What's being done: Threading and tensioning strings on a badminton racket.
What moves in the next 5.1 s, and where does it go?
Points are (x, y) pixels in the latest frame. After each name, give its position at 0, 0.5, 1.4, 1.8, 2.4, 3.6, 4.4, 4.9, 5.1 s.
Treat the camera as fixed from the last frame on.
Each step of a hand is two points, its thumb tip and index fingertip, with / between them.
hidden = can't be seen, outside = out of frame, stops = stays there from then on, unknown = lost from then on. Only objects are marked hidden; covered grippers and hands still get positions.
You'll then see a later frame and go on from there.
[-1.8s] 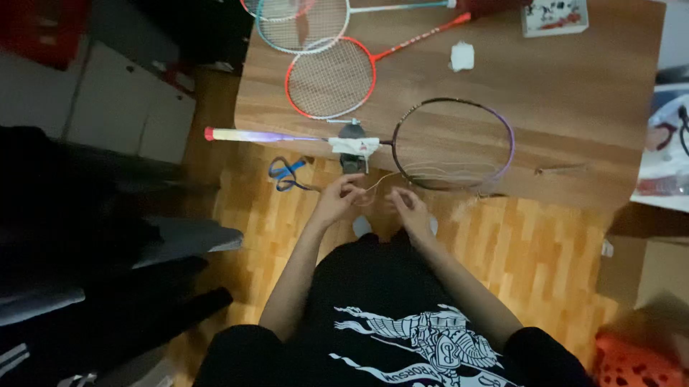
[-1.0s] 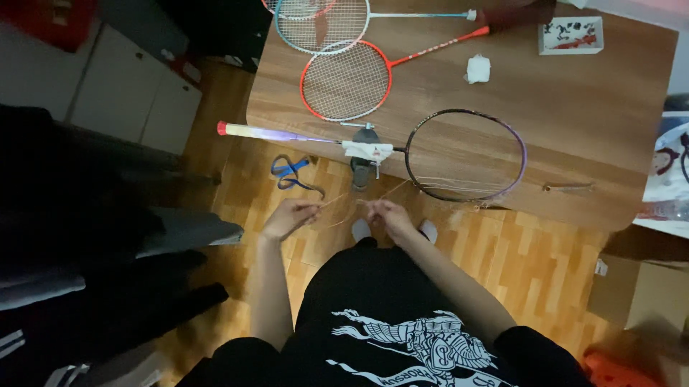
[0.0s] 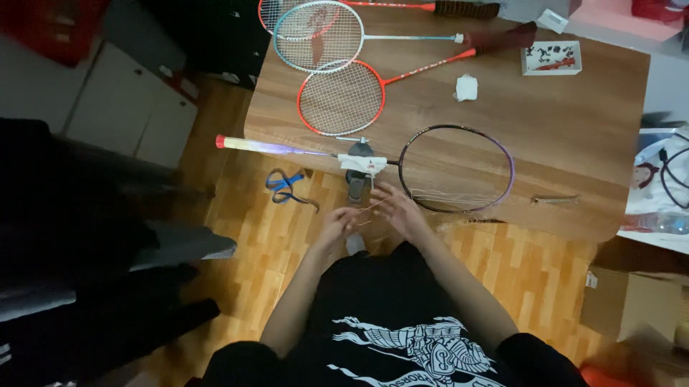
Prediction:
thin white racket string: (396, 199) (393, 201) (397, 196) (386, 201) (382, 201) (391, 200) (400, 197) (398, 202) (401, 204)
left hand: (350, 216)/(358, 212) (351, 216)/(356, 216) (375, 204)/(381, 206) (338, 212)/(343, 212) (273, 217)/(277, 216) (354, 207)/(359, 206) (298, 222)/(301, 222) (374, 216)/(377, 218) (374, 216)/(379, 216)
right hand: (394, 191)/(382, 183) (349, 229)/(347, 224) (380, 231)/(373, 216) (407, 195)/(401, 191) (401, 196)/(399, 191) (386, 214)/(387, 192) (390, 198)/(378, 198) (354, 242)/(353, 245) (357, 245)/(353, 249)

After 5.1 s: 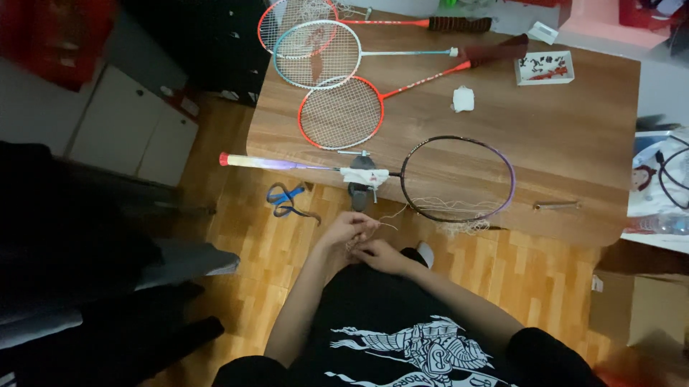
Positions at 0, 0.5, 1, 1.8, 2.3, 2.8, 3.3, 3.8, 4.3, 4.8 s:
thin white racket string: (398, 212) (402, 210) (392, 204) (398, 211) (394, 204) (401, 197) (408, 203) (396, 203) (397, 195) (402, 208)
left hand: (372, 225)/(377, 224) (380, 224)/(383, 224) (324, 212)/(329, 209) (370, 222)/(372, 224) (334, 217)/(336, 220) (339, 214)/(340, 213) (387, 210)/(389, 216) (361, 208)/(365, 208) (297, 201)/(303, 205) (368, 217)/(373, 216)
right hand: (356, 254)/(353, 258) (354, 265)/(352, 267) (409, 201)/(399, 204) (359, 253)/(359, 252) (389, 218)/(386, 204) (384, 209)/(381, 202) (367, 252)/(369, 247) (385, 244)/(376, 224) (412, 195)/(400, 191) (366, 228)/(367, 241)

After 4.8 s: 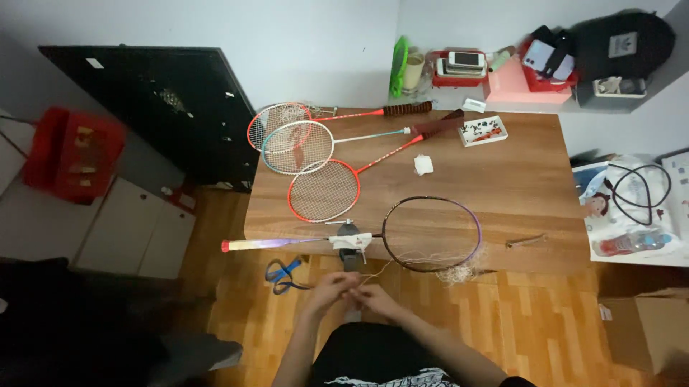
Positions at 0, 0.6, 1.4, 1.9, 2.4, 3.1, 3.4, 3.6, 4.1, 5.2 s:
thin white racket string: (383, 268) (381, 260) (396, 260) (389, 265) (390, 262) (384, 263) (384, 263) (387, 265) stops
left hand: (352, 282)/(358, 280) (327, 275)/(322, 271) (304, 307)/(301, 308) (369, 283)/(369, 286) (352, 269)/(356, 270) (288, 280)/(291, 277) (323, 279)/(322, 281) (356, 276)/(359, 276) (344, 270)/(347, 271) (311, 274)/(315, 274)
right hand: (352, 293)/(355, 306) (372, 282)/(367, 263) (389, 258)/(389, 265) (344, 314)/(343, 310) (384, 285)/(382, 274) (381, 266)/(379, 264) (357, 280)/(355, 279) (348, 301)/(346, 297) (364, 289)/(361, 283) (387, 264)/(384, 262)

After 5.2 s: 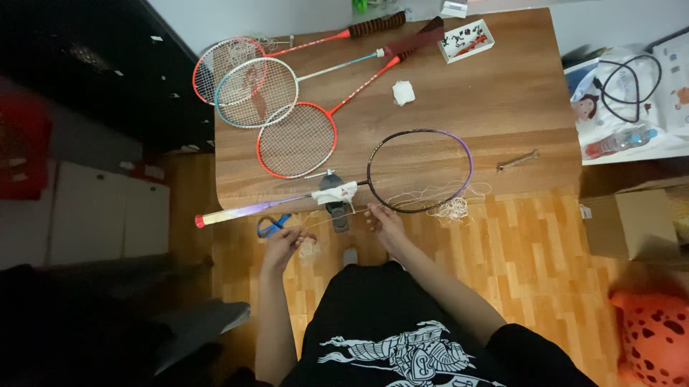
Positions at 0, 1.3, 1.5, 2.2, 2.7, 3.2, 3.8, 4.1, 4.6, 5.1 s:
thin white racket string: (377, 205) (376, 208) (376, 207) (378, 208) (387, 203) (390, 203) (390, 202) (394, 199) (393, 200) (382, 204)
left hand: (297, 229)/(301, 229) (301, 231)/(305, 233) (320, 227)/(323, 224) (358, 222)/(361, 221) (351, 213)/(353, 214) (351, 212)/(352, 211) (349, 212)/(352, 211) (349, 211)/(351, 210) (329, 211)/(332, 211) (275, 232)/(272, 229)
right hand: (373, 206)/(370, 205) (360, 213)/(360, 213) (351, 216)/(351, 216) (347, 243)/(348, 241) (412, 204)/(416, 202) (412, 214)/(415, 214) (410, 197)/(410, 195) (420, 177)/(420, 177) (436, 175)/(434, 174) (360, 237)/(358, 241)

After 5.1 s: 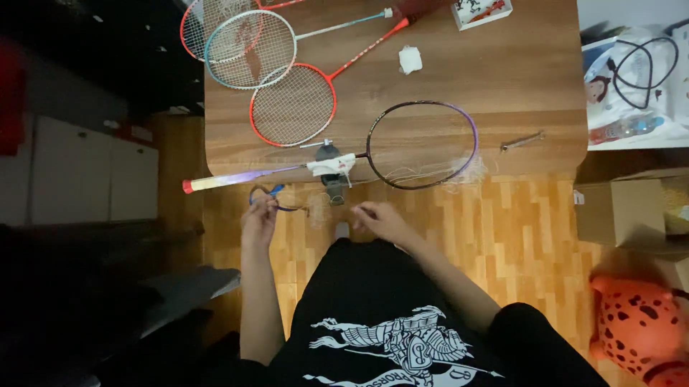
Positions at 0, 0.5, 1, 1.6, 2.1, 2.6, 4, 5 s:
thin white racket string: (379, 181) (366, 183) (383, 184) (385, 181) (392, 177) (385, 181) (376, 183) (415, 174)
left hand: (268, 203)/(265, 200) (226, 222)/(217, 221) (306, 215)/(309, 211) (355, 201)/(358, 202) (337, 200)/(341, 200) (233, 210)/(239, 201) (362, 206)/(366, 208) (344, 196)/(348, 196)
right hand: (356, 212)/(353, 216) (380, 175)/(374, 175) (368, 185)/(362, 185) (430, 181)/(413, 192) (553, 178)/(552, 182) (581, 232)/(585, 239) (357, 218)/(352, 218) (554, 180)/(560, 183)

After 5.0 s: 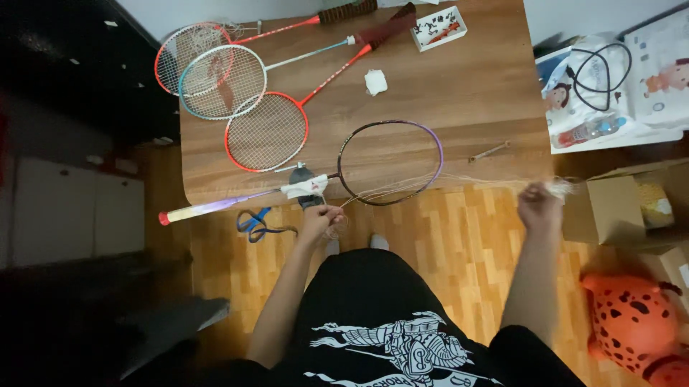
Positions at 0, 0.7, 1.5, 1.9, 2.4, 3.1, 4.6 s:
thin white racket string: (404, 185) (414, 189) (370, 196) (371, 200) (364, 198) (372, 193) (368, 190)
left hand: (336, 211)/(340, 211) (260, 224)/(256, 222) (216, 275)/(208, 280) (264, 278)/(255, 289) (311, 241)/(309, 249) (322, 238)/(327, 235) (319, 260)/(320, 258)
right hand: (538, 181)/(544, 183) (635, 206)/(636, 204) (513, 192)/(509, 192) (359, 212)/(355, 204) (344, 259)/(348, 257) (366, 199)/(357, 197) (353, 207)/(354, 205)

